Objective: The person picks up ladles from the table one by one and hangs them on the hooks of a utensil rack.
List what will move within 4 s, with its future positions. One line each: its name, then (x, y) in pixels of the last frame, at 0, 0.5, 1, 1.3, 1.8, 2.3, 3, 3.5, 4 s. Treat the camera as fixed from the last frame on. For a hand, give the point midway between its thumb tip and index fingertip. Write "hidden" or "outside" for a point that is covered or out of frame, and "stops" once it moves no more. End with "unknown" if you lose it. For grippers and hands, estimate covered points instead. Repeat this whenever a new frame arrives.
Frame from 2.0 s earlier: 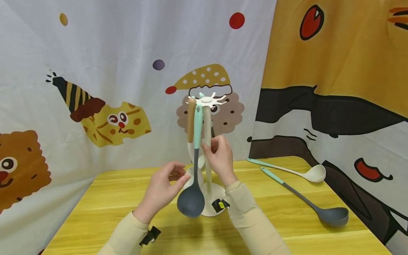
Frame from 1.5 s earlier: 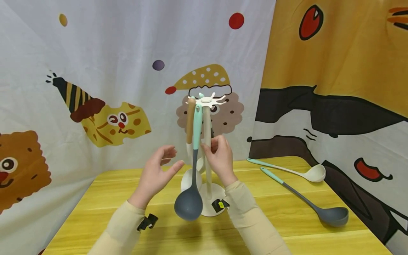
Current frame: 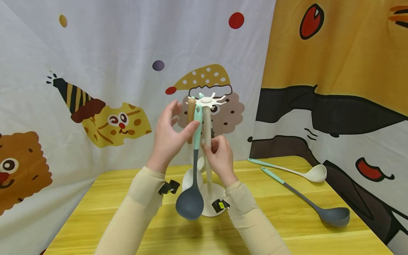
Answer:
left hand: (189, 110) (195, 104) stops
right hand: (208, 145) (208, 145) (207, 145) (208, 145) (208, 145) (208, 144) (209, 146) (210, 148) (215, 151)

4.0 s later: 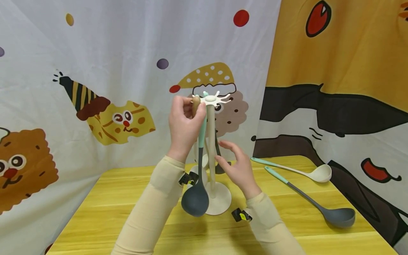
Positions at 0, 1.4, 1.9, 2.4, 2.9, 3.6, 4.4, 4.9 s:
right hand: (219, 149) (242, 168) (253, 173) (263, 176) (274, 179) (285, 180) (288, 180) (290, 184)

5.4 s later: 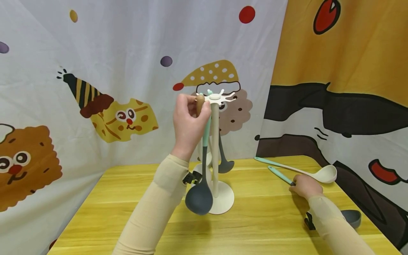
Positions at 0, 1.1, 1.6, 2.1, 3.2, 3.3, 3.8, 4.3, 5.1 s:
gray ladle with mint handle: (314, 200) (311, 200) (304, 198) (292, 189) (270, 170) (269, 169) (266, 166) (262, 161) (258, 144)
right hand: (295, 188) (292, 189) (284, 187) (276, 182) (266, 163) (266, 162) (264, 159) (262, 154) (258, 138)

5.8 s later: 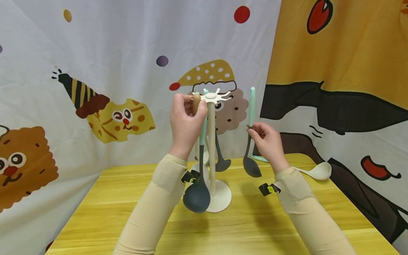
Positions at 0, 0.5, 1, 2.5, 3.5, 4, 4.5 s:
gray ladle with mint handle: (250, 134) (243, 134) (236, 134) (229, 137) (225, 139) stops
right hand: (250, 128) (243, 129) (236, 129) (230, 131) (234, 141) (235, 149) (238, 154)

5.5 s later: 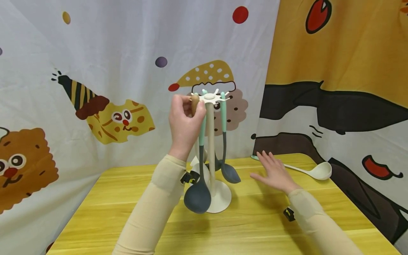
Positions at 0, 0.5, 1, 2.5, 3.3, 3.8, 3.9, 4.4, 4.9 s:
white ladle with mint handle: (293, 167) (293, 167) (293, 167) (293, 167) (293, 167) (293, 172) (293, 173) (291, 176) (286, 176)
right hand: (256, 164) (267, 165) (279, 166) (293, 170) (294, 173) (295, 175) (296, 176) (294, 178) (288, 178)

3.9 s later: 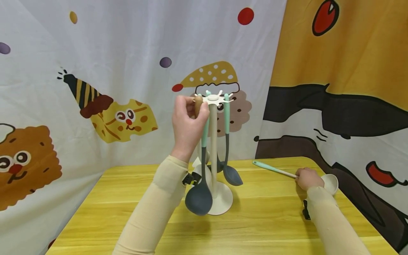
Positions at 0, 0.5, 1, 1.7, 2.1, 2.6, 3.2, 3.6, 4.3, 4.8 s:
white ladle with mint handle: (296, 176) (294, 179) (289, 179) (285, 177) (282, 171) (278, 165) (274, 157) (270, 151) (264, 144) (262, 135)
right hand: (299, 179) (297, 182) (291, 181) (288, 179) (284, 174) (278, 167) (274, 158) (271, 153) (264, 145) (264, 142)

